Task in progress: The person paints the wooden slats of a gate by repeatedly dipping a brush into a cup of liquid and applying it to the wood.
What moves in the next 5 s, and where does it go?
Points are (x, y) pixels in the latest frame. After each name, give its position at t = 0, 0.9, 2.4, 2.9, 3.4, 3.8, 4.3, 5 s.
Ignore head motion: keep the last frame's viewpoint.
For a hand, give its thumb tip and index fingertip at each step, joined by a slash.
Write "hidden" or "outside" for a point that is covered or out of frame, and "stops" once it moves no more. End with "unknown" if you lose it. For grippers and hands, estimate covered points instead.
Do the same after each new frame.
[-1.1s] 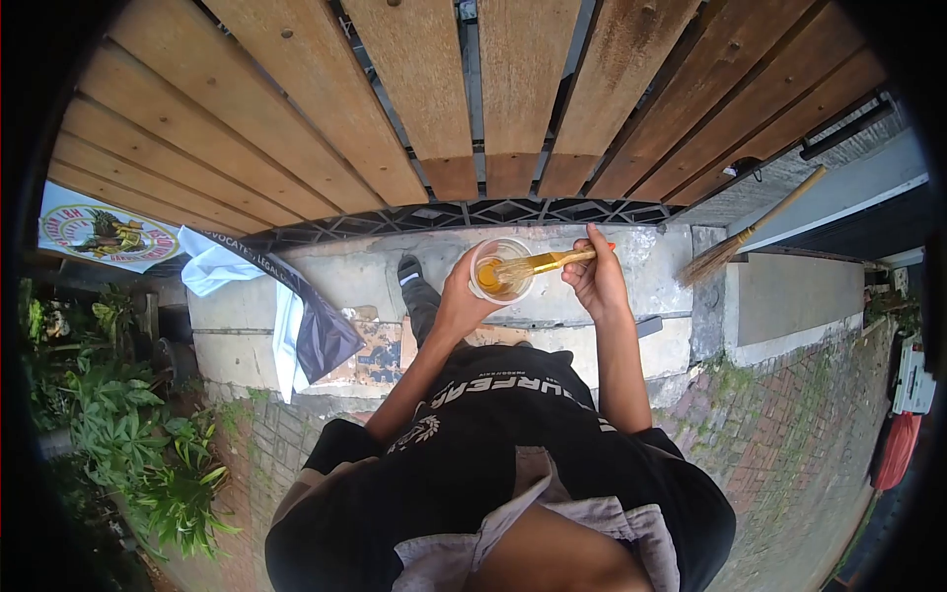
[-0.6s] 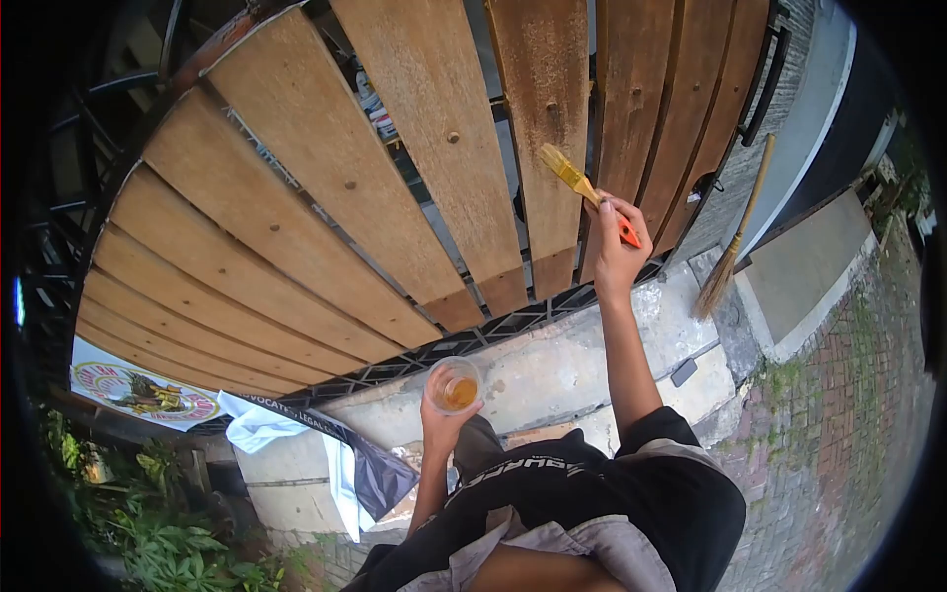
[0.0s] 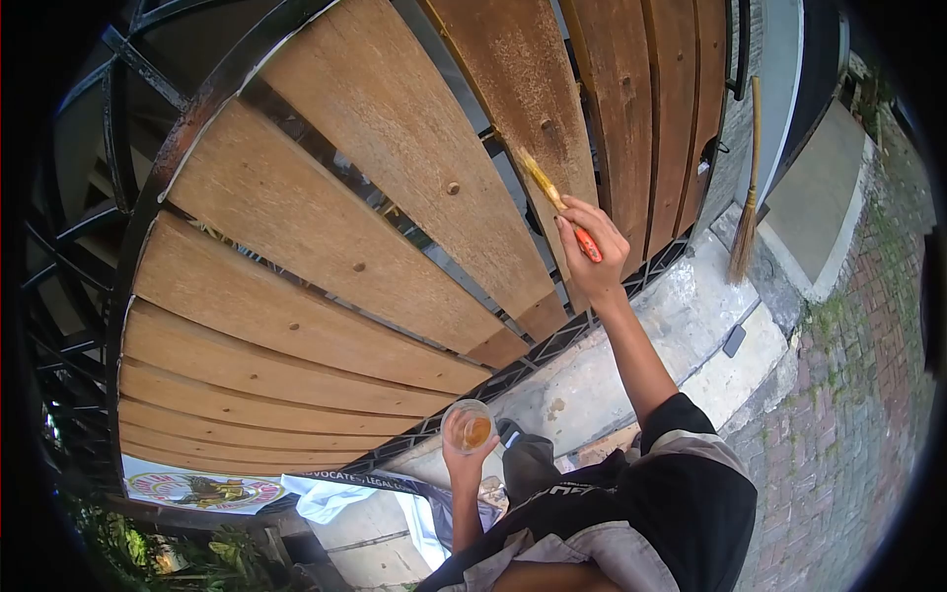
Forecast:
paintbrush with orange-tipped handle: (559, 204) (538, 254) (566, 130) (596, 163) (596, 70) (608, 208) (610, 133) (604, 189)
clear plastic cup of varnish: (468, 428) (446, 375) (510, 387) (509, 396) (510, 399) (508, 396) (505, 392) (513, 386)
left hand: (498, 441)/(457, 410) (467, 395)/(446, 360) (545, 397)/(495, 371) (546, 408)/(495, 380) (544, 412)/(495, 384) unknown
right hand: (561, 218)/(568, 212) (541, 258)/(544, 254) (576, 136)/(579, 130) (598, 163)/(600, 158) (608, 77)/(610, 71) (603, 208)/(603, 203) (633, 134)/(624, 134) (624, 187)/(616, 185)

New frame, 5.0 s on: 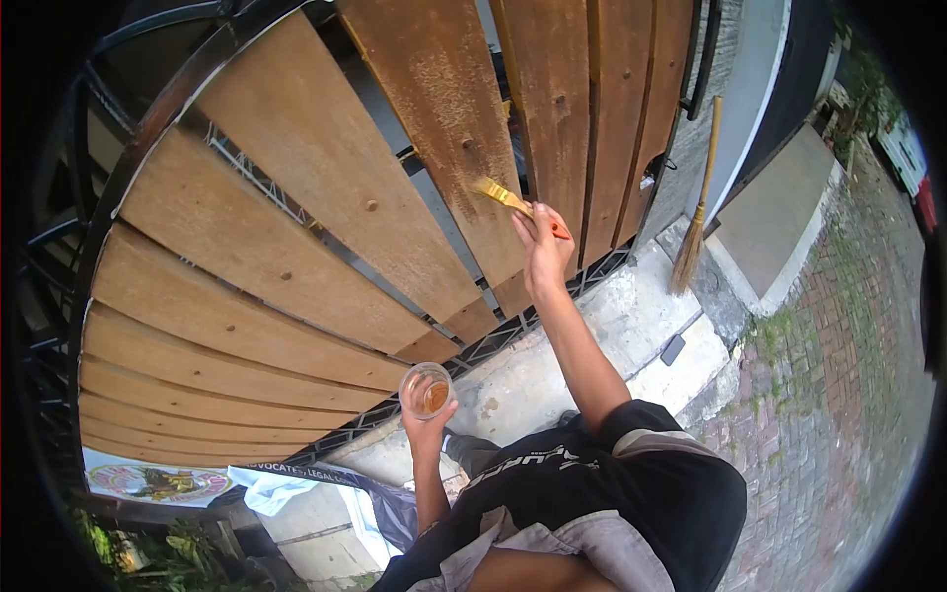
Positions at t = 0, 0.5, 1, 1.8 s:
paintbrush with orange-tipped handle: (522, 209) (502, 290) (501, 288) (493, 276)
right hand: (541, 208)/(536, 204) (499, 291)/(502, 287) (500, 293)/(500, 287) (490, 282)/(491, 275)

